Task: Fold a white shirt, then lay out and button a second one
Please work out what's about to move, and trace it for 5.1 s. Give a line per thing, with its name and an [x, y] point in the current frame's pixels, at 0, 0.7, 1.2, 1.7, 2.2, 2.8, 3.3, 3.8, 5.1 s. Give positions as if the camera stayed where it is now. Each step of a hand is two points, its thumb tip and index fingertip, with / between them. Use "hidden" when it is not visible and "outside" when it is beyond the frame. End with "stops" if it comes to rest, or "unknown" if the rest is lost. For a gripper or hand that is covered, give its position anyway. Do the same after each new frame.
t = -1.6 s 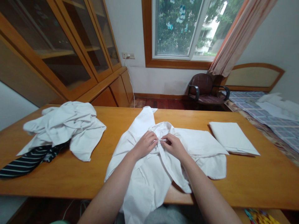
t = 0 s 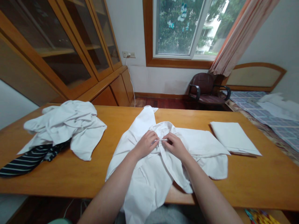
white collared button-up shirt: [158, 159] [159, 159] [159, 159] [159, 158] [157, 157] [155, 151] stops
left hand: [159, 141]/[159, 143] [159, 142]/[160, 143] [158, 142]/[160, 143] [159, 142]/[159, 144] [157, 139]/[157, 140] [155, 133]/[155, 135] stops
right hand: [163, 141]/[163, 142] [163, 141]/[163, 141] [162, 141]/[162, 142] [162, 142]/[163, 142] [161, 137]/[160, 137] [160, 132]/[158, 130] [162, 132]/[163, 133] [159, 135]/[158, 137] [159, 134]/[156, 134]

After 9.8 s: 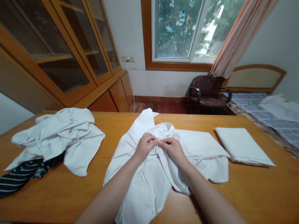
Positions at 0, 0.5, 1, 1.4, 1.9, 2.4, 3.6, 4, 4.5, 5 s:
left hand: [158, 140]/[158, 144] [158, 140]/[158, 143] [158, 140]/[158, 143] [157, 140]/[157, 143] [157, 139]/[157, 142] [153, 141]/[157, 141] [144, 133]/[156, 133] [144, 127]/[148, 129] [151, 126]/[151, 130] [145, 124]/[147, 126]
right hand: [159, 143]/[158, 145] [160, 143]/[159, 145] [159, 143]/[159, 145] [159, 143]/[159, 145] [159, 143]/[158, 146] [169, 140]/[162, 132] [175, 143]/[171, 144] [179, 141]/[177, 142] [177, 137]/[177, 137] [176, 144]/[174, 136]

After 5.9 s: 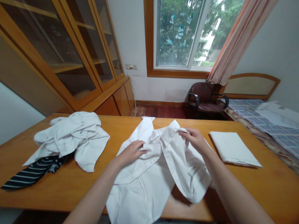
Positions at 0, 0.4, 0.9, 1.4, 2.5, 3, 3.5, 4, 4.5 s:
white collared button-up shirt: [159, 165] [157, 156] [156, 158] [155, 159] [151, 161] stops
left hand: [147, 151]/[147, 148] [138, 126]/[140, 128] [146, 131]/[145, 126] [139, 133]/[138, 128] [117, 143]/[119, 143] [125, 143]/[132, 139] [129, 142]/[132, 143] [105, 132]/[106, 132] [136, 143]/[137, 145]
right hand: [180, 134]/[181, 137] [185, 120]/[181, 118] [171, 131]/[169, 123] [173, 152]/[168, 139] unknown

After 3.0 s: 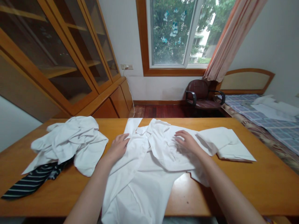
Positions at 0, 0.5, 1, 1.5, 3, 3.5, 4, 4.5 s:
left hand: [124, 145]/[131, 141] [127, 144]/[130, 145] [102, 136]/[104, 136] [134, 146]/[136, 147] [147, 134]/[148, 136] [145, 150]/[148, 149] [146, 136]/[149, 137] [147, 142]/[150, 142]
right hand: [178, 138]/[176, 136] [171, 145]/[171, 145] [176, 146]/[176, 146] [175, 145]/[174, 144] [166, 136]/[166, 138] [162, 157]/[161, 154] [155, 147]/[155, 146] [157, 144]/[157, 147]

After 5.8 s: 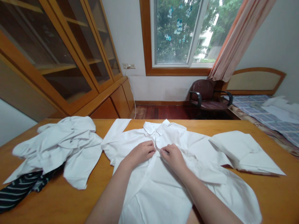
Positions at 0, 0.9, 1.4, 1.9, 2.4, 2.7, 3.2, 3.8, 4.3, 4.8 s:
left hand: [154, 151]/[155, 155] [157, 151]/[157, 153] [158, 150]/[156, 154] [158, 151]/[157, 155] [158, 151]/[157, 154] [158, 150]/[157, 152] [157, 151]/[160, 147] [158, 151]/[158, 151] stops
right hand: [162, 151]/[160, 153] [163, 147]/[160, 150] [163, 149]/[160, 153] [162, 149]/[160, 153] [163, 148]/[166, 156] [164, 146]/[169, 155] [165, 145]/[165, 156] [165, 146]/[162, 156] [165, 146]/[161, 154] [164, 146]/[164, 157]

